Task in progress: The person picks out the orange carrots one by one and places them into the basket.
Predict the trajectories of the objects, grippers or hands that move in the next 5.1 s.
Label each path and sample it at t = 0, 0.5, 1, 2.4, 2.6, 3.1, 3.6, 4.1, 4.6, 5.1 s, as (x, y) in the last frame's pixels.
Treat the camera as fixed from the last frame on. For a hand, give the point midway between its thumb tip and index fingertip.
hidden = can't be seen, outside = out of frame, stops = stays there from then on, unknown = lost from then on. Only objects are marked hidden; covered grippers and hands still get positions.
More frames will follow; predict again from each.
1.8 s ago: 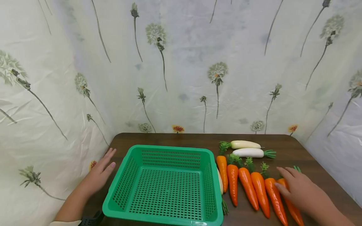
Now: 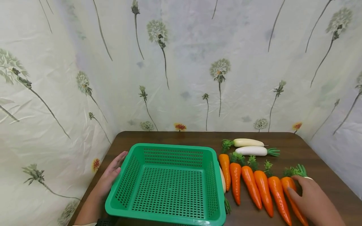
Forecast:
orange carrot: (294, 198) (294, 198) (293, 198) (292, 198) (292, 197) (291, 195) (287, 195) (280, 194) (270, 194) (260, 194)
left hand: (132, 158) (130, 156) (135, 164) stops
right hand: (290, 180) (290, 179) (289, 181) (291, 179) (293, 179) (293, 178) (292, 178) (287, 177) (276, 176) (265, 179)

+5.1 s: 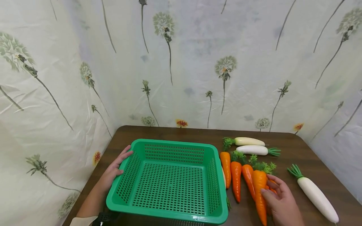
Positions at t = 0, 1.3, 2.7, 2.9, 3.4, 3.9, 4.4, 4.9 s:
orange carrot: (260, 193) (233, 183) (223, 176) (219, 174) (213, 170) (201, 163) (189, 163) (179, 164)
right hand: (266, 178) (242, 166) (231, 157) (227, 156) (221, 151) (209, 146) (196, 147) (186, 147)

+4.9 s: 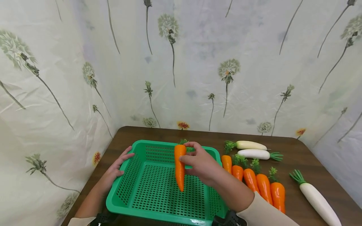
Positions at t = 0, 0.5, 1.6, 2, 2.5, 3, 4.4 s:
orange carrot: (180, 166) (170, 165) (156, 170) (152, 172) (150, 173) (149, 176) (139, 182)
right hand: (188, 149) (179, 149) (164, 154) (161, 157) (158, 158) (157, 161) (151, 170)

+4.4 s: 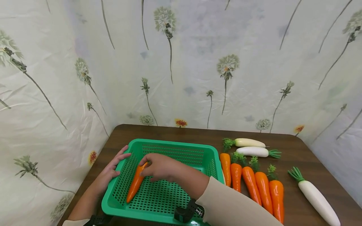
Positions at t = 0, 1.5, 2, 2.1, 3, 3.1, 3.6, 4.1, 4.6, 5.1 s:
right hand: (148, 169) (200, 161) (220, 160) (222, 161) (233, 164) (233, 165) (247, 165) (260, 168) (272, 170) (276, 174)

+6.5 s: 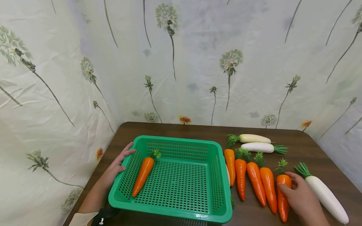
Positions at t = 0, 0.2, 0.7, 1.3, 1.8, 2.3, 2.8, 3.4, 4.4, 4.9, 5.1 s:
orange carrot: (283, 196) (283, 196) (282, 195) (280, 192) (277, 190) (268, 188) (254, 187) (243, 179) (225, 171) (210, 169) (201, 168)
right hand: (284, 174) (285, 174) (284, 172) (284, 169) (281, 168) (271, 165) (255, 163) (243, 155) (222, 149) (209, 148) (201, 148)

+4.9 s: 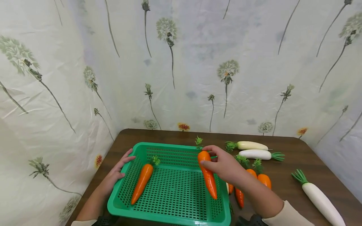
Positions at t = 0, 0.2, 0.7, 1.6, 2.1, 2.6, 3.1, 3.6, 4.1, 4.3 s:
orange carrot: (208, 173) (199, 173) (187, 171) (170, 171) (164, 173) (164, 177) (164, 181) (162, 182) (160, 183) (159, 185)
right hand: (208, 154) (200, 154) (189, 153) (174, 154) (168, 156) (167, 162) (168, 165) (166, 166) (165, 168) (163, 169)

